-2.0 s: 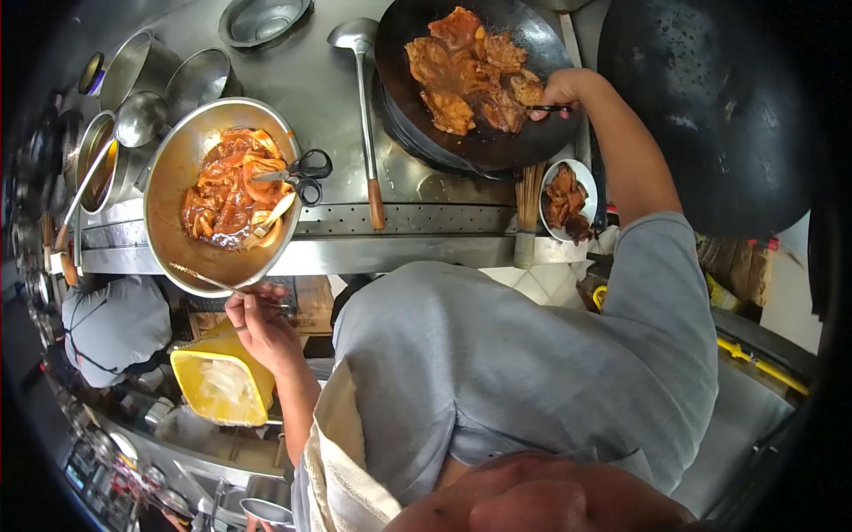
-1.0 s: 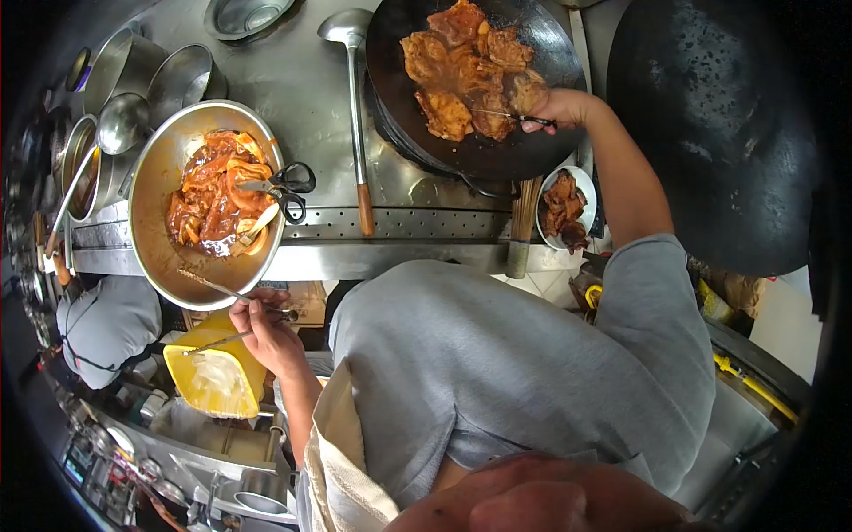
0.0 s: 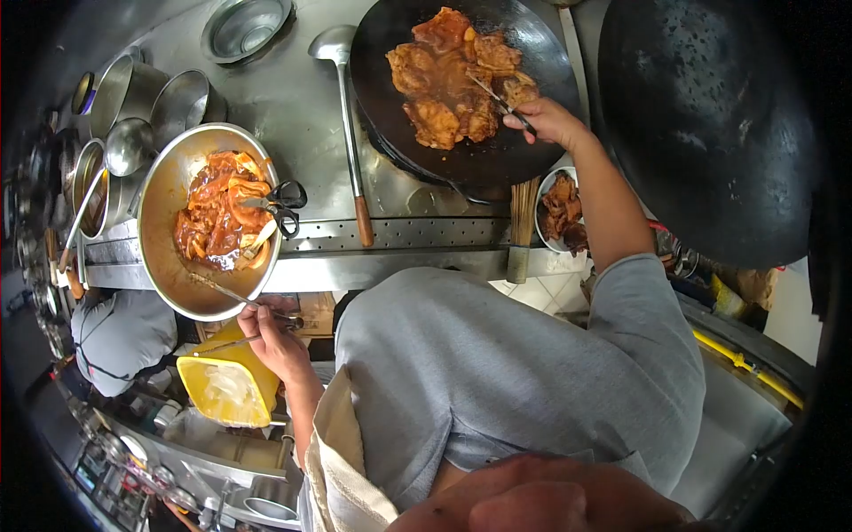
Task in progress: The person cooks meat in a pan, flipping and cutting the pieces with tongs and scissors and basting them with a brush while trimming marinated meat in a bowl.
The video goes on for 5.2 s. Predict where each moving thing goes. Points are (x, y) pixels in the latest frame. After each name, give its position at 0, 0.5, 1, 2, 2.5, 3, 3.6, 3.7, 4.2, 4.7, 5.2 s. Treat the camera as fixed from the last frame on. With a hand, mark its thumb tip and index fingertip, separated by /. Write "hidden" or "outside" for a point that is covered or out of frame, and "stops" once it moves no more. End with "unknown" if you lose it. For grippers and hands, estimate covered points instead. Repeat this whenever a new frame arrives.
black-handled scissors: (503, 105) (497, 117) (502, 109) (525, 130) (511, 131) (514, 130) (492, 95) (430, 124) (335, 179) (272, 223) (272, 223)
metal tongs: (242, 314) (252, 310) (260, 300) (272, 297) (281, 296) (286, 296) (265, 300) (255, 309) (195, 361) (307, 236) (536, 131)
left hand: (263, 311)/(258, 304) (270, 308)/(268, 302) (278, 306)/(278, 302) (289, 305)/(285, 298) (296, 306)/(293, 298) (302, 304)/(300, 296) (286, 309)/(282, 304) (273, 316)/(269, 310) (216, 352)/(210, 342) (352, 277)/(340, 230) (370, 285)/(370, 262)
right hand: (504, 120)/(510, 128) (516, 135)/(528, 125) (500, 121)/(519, 117) (525, 152)/(547, 152) (531, 130)/(532, 129) (529, 151)/(539, 140) (502, 140)/(501, 112) (453, 155)/(437, 119) (255, 246)/(255, 240) (340, 299)/(320, 239) (551, 149)/(553, 154)

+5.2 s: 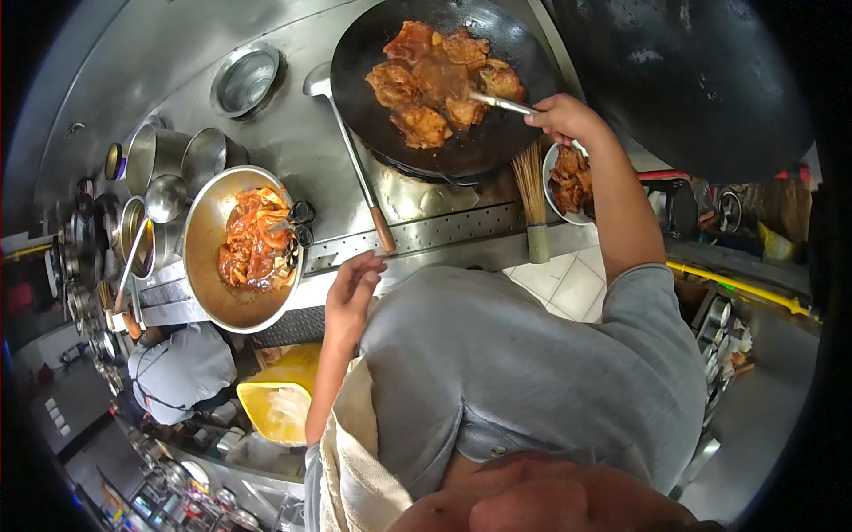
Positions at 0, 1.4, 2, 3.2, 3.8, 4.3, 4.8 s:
metal tongs: (509, 106) hidden (491, 94) (504, 107) (492, 114) (442, 135) (447, 116)
browned meat slice: (421, 126) (421, 126) (421, 126) (421, 126) (421, 126) (421, 126) (396, 118)
small browned meat slice: (465, 109) (494, 100) (455, 117) (470, 125) (459, 119) (452, 120) (452, 120)
left hand: (373, 274)/(372, 255) (357, 287)/(358, 273) (349, 290)/(349, 278) (360, 281)/(359, 269) (359, 284)/(358, 272) (354, 288)/(353, 275) (351, 289)/(353, 279)
right hand: (526, 119)/(533, 124) (505, 92)/(512, 90) (514, 91)/(516, 89) (542, 113)/(541, 116) (515, 123)/(518, 117) (469, 143)/(459, 124) (475, 129)/(473, 124)

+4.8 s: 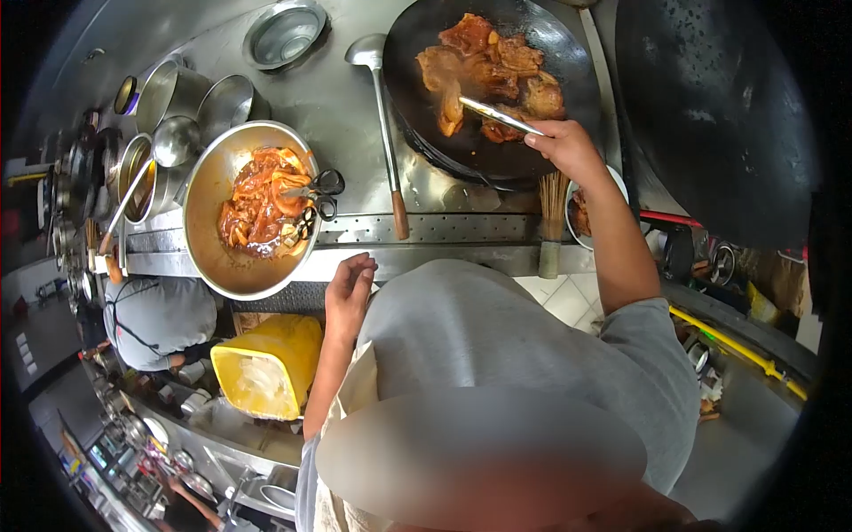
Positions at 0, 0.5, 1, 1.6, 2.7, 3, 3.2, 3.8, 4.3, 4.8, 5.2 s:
metal tongs: (501, 118) (523, 116) (501, 100) (491, 103) (481, 105) (491, 81) (478, 88) (467, 91) (536, 80) (527, 91) (536, 86)
left hand: (368, 272)/(371, 263) (370, 271)/(369, 259) (371, 271)/(370, 259) (370, 266)/(369, 254) (370, 267)/(369, 254) (368, 267)/(367, 255) (364, 266)/(363, 255) (370, 265)/(369, 254) (370, 276)/(368, 264) (387, 276)/(383, 262) (384, 278)/(382, 265)
right hand: (527, 138)/(524, 133) (534, 129)/(539, 123) (525, 115)/(531, 110) (516, 116)/(516, 94) (502, 117)/(502, 119) (504, 93)/(507, 90) (493, 102)/(496, 99) (491, 103)/(494, 103) (553, 93)/(554, 75) (554, 108)/(549, 104) (560, 104)/(553, 94)

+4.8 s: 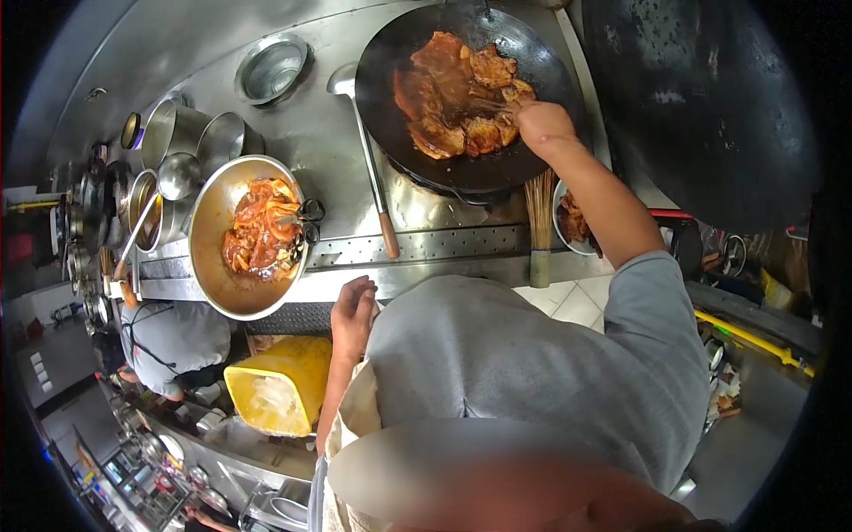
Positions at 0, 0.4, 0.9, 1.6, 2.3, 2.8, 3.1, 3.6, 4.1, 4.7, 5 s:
metal tongs: (495, 102) (503, 96) (510, 101) (492, 92) (474, 61) (461, 41) (501, 35) (456, 52) (489, 59) (534, 72) (497, 153)
reddish meat slice: (438, 53) (438, 53) (438, 53) (438, 53) (436, 50) (420, 44) (446, 52) (432, 48) stops
right hand: (523, 115)/(520, 111) (529, 110)/(523, 101) (534, 104)/(536, 100) (518, 97)/(516, 93) (460, 77)/(458, 75) (487, 49)/(480, 36) (516, 40)/(505, 28) (478, 51)/(466, 41) (491, 52)/(488, 38) (549, 100)/(563, 82) (530, 156)/(529, 133)

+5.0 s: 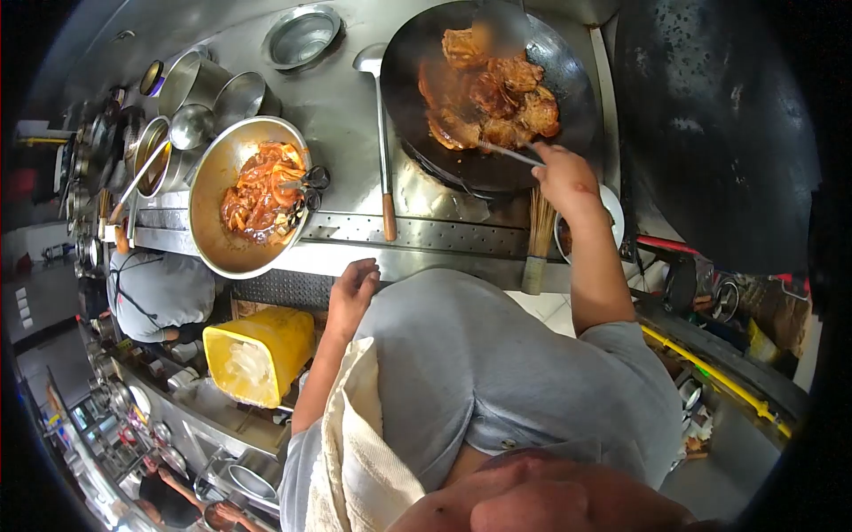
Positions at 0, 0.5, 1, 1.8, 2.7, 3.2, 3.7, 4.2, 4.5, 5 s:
metal tongs: (510, 153) (510, 150) (274, 231) (279, 229) (279, 229) (279, 229) (279, 229) (242, 236) (213, 240) (238, 237)
basting brush: (285, 237) (285, 237) (285, 237) (285, 237) (285, 237) (285, 237) (285, 237) (278, 229) (246, 167) (238, 166)
left hand: (373, 276)/(373, 265) (327, 284)/(329, 274) (271, 306)/(279, 286) (259, 314)/(267, 296) (348, 338)/(344, 331) (348, 325)/(344, 323) (260, 309)/(248, 298) (209, 263)/(202, 259) (192, 265)/(182, 263) (215, 270)/(207, 265)
right hand: (543, 159)/(545, 138) (521, 178)/(531, 156) (276, 258)/(276, 231) (389, 293)/(393, 290) (502, 352)/(503, 350) (478, 279)/(482, 275) (266, 231)/(266, 230) (277, 220)/(284, 218) (245, 171)/(245, 162) (238, 164)/(245, 164)

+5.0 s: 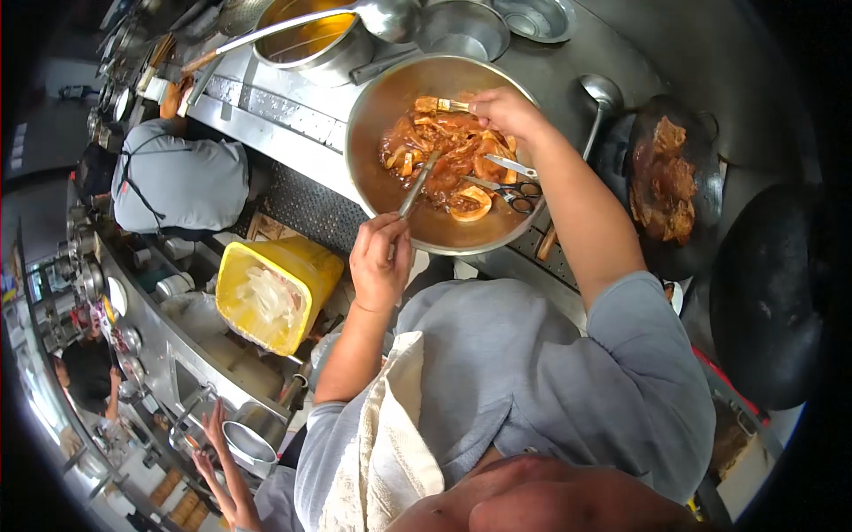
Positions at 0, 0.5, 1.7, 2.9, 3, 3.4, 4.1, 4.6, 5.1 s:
metal tongs: (417, 190) (407, 187) (403, 183) (399, 186) (398, 186) (407, 181) (406, 178) (380, 180) (348, 175)
basting brush: (453, 105) (515, 111) (664, 158) (438, 103) (501, 102) (649, 221) (665, 199) (584, 184) (475, 173)
left hand: (403, 231)/(401, 224) (408, 219)/(403, 211) (399, 211)/(398, 203) (390, 221)/(388, 216) (388, 216)/(386, 210) (399, 210)/(397, 203) (402, 205)/(400, 202) (372, 218)/(370, 218) (331, 222)/(325, 215)
right hand: (467, 109)/(466, 111) (586, 140)/(573, 137) (684, 170)/(683, 165) (486, 110)/(482, 107) (559, 123)/(552, 121) (676, 226)/(672, 225) (687, 214)/(685, 211) (462, 200)/(458, 197) (542, 197)/(532, 193)

